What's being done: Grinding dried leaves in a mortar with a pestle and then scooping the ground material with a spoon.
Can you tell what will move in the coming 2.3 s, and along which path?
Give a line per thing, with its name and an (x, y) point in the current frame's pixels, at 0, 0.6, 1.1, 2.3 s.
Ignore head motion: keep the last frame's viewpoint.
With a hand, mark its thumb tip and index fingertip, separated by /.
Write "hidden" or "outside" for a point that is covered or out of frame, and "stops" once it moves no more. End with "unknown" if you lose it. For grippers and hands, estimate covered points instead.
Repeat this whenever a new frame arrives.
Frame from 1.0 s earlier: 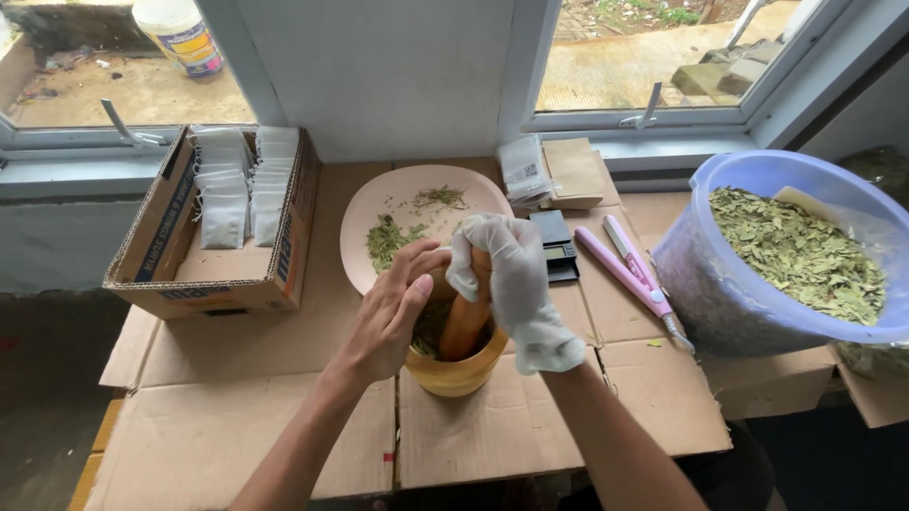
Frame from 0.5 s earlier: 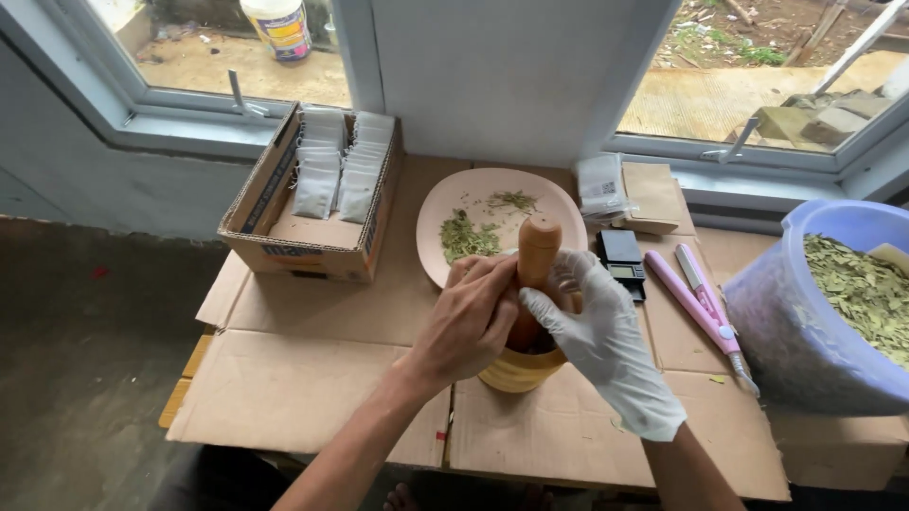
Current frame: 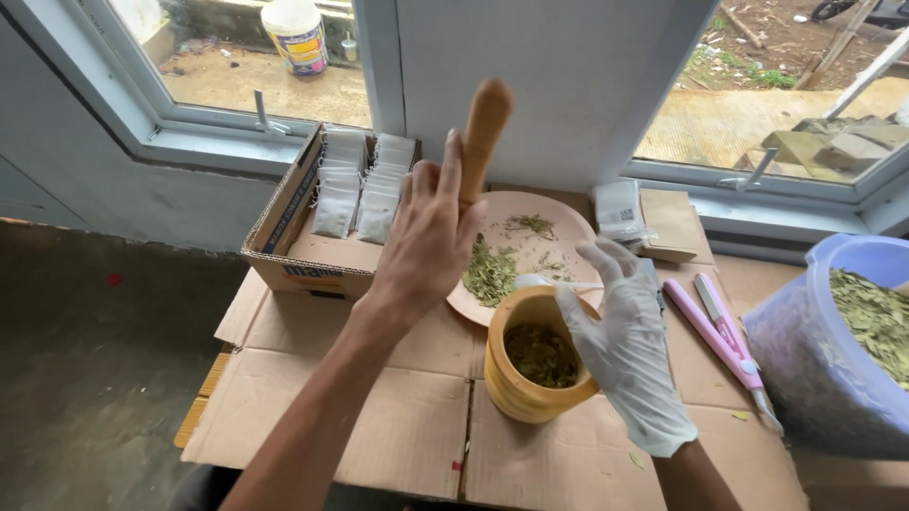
wooden pestle: (476, 153) (428, 252) (439, 265) (439, 265)
wooden mortar: (540, 355) (550, 353) (507, 368) (399, 345)
pink plate with crushed leaves: (523, 258) (523, 258) (523, 258) (540, 333)
left hand: (470, 206)/(454, 135) (424, 271)/(420, 241) (448, 298)/(507, 325) (346, 287)/(390, 280)
right hand: (560, 292)/(579, 243) (601, 306)/(574, 299) (565, 350)/(549, 341) (562, 426)/(555, 399)

